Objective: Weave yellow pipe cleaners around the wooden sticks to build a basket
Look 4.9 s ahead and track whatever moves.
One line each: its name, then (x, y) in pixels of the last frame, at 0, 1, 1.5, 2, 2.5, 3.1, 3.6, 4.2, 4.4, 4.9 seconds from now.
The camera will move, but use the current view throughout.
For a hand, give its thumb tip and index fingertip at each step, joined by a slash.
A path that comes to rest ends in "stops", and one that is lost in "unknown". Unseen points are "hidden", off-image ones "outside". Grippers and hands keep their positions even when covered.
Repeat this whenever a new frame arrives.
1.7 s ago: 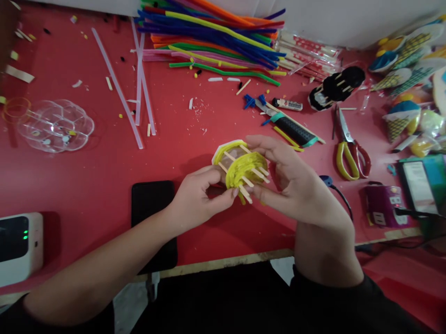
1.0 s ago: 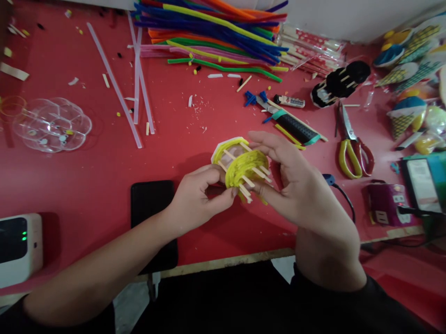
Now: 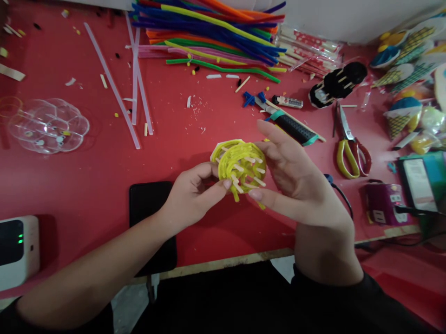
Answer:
yellow pipe cleaner basket with wooden sticks: (239, 166) (231, 156) (231, 155) (229, 164) (229, 163) (230, 164) (220, 181) stops
left hand: (237, 182)/(234, 185) (233, 172)/(226, 168) (215, 159)/(203, 170) (218, 181)/(227, 163) (227, 173)/(223, 170) (232, 169)/(228, 171) (206, 165)/(210, 163) (211, 167)/(218, 175) (210, 162)/(216, 168) (217, 161)/(219, 161)
right hand: (250, 192)/(258, 123) (247, 167)/(244, 168) (253, 163)/(249, 164) (259, 167)/(249, 167) (242, 176)/(239, 174) (240, 176)/(236, 179) (261, 182)/(247, 182) (228, 171)/(223, 174) (227, 170)/(223, 174) (224, 168)/(224, 170)

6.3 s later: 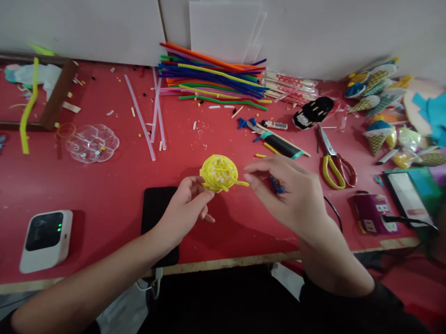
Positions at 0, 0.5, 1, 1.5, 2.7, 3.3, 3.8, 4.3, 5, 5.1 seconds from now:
yellow pipe cleaner basket with wooden sticks: (219, 173) (214, 174) (214, 174) (214, 174) (214, 172) (218, 174) (218, 174) (214, 169) (210, 166) (209, 166)
left hand: (215, 192)/(205, 183) (212, 155)/(209, 161) (215, 158)/(213, 157) (214, 158)/(212, 156) (201, 175)/(197, 171) (219, 187)/(213, 180) (223, 191)/(214, 180) (209, 177)/(198, 165) (209, 178)/(205, 188) (210, 179)/(206, 188)
right hand: (252, 176)/(245, 178) (209, 160)/(215, 159) (216, 162)/(217, 155) (219, 163)/(218, 154) (230, 168)/(233, 163) (225, 190)/(224, 191) (229, 189)/(224, 180) (224, 192)/(232, 185) (226, 191)/(222, 183) (226, 191)/(221, 184)

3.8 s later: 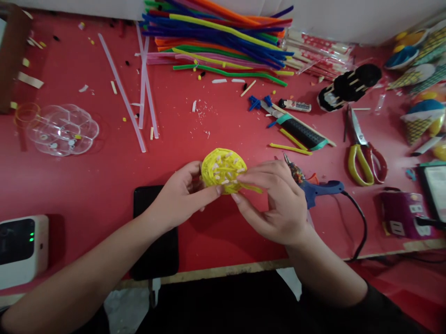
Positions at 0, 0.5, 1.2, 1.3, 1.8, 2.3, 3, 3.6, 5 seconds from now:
yellow pipe cleaner basket with wooden sticks: (224, 172) (218, 164) (213, 162) (213, 161) (214, 166) (220, 172) (220, 170) (218, 171) (227, 180)
left hand: (231, 194)/(218, 178) (212, 176)/(197, 158) (213, 179)/(207, 189) (214, 179)/(209, 189) (215, 181)/(220, 187) (226, 189)/(232, 193) (224, 191)/(228, 189) (223, 189)/(222, 188) (229, 206)/(233, 206)
right hand: (238, 192)/(234, 183) (232, 195)/(243, 188) (234, 194)/(230, 186) (234, 193)/(229, 186) (236, 199)/(230, 191) (230, 192)/(233, 195) (234, 193)/(230, 189) (225, 201)/(239, 197) (248, 200)/(255, 198)

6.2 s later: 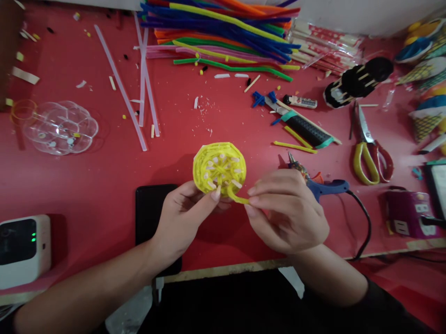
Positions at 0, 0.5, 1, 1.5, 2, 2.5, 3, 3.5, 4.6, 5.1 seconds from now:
yellow pipe cleaner basket with wooden sticks: (220, 169) (218, 168) (219, 172) (220, 172) (229, 168) (229, 175) (248, 201) (244, 197) (246, 194) (253, 198)
left hand: (223, 190)/(223, 189) (222, 188)/(221, 188) (230, 197)/(227, 193) (232, 197)/(226, 195) (239, 208)/(252, 190) (203, 180)/(208, 148) (245, 191)/(245, 177) (247, 200)/(235, 168) (235, 203)/(243, 193) (243, 200)/(234, 195)
right hand: (247, 202)/(248, 207) (238, 209)/(240, 212) (238, 194)/(241, 190) (239, 194)/(236, 187) (248, 181)/(251, 170) (256, 179)/(254, 180) (256, 190)/(256, 187) (259, 195)/(255, 190) (280, 202)/(263, 204) (281, 213)/(280, 237)

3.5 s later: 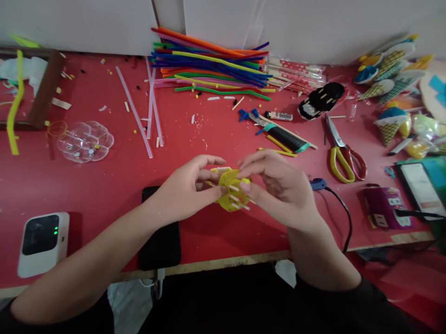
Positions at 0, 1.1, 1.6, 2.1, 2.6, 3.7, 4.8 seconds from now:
yellow pipe cleaner basket with wooden sticks: (231, 188) (229, 183) (233, 184) (223, 179) (239, 216) (244, 224) (234, 198)
left hand: (233, 191)/(224, 168) (223, 192)/(228, 184) (227, 188)/(220, 184) (228, 200)/(228, 198) (245, 230)/(245, 204) (243, 230)/(245, 214) (232, 206)/(232, 187)
right hand: (241, 185)/(237, 181) (254, 188)/(238, 186) (254, 194)/(249, 207) (249, 200)/(248, 216) (247, 204)/(247, 212) (244, 219)/(257, 230) (243, 195)/(245, 200)

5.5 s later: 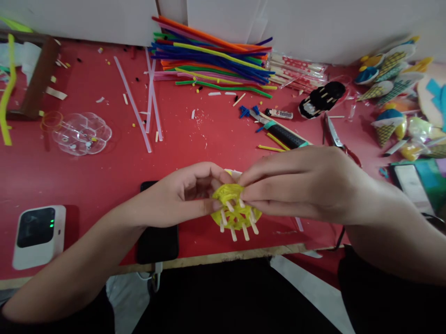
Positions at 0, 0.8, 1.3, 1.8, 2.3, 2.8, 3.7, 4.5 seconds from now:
yellow pipe cleaner basket with wooden sticks: (236, 203) (220, 196) (225, 159) (219, 163) stops
left hand: (226, 208)/(231, 191) (221, 188)/(214, 193) (224, 165)/(218, 171) (224, 175)/(220, 175) (228, 183)/(227, 173) (230, 188)/(227, 178) (225, 187)/(234, 185) (224, 185)/(217, 133)
right hand: (252, 211)/(246, 213) (239, 172)/(230, 170) (238, 173)/(237, 171) (228, 178)/(221, 172) (232, 178)/(225, 186) (230, 180)/(229, 188) (224, 181)/(220, 176) (227, 184)/(218, 187)

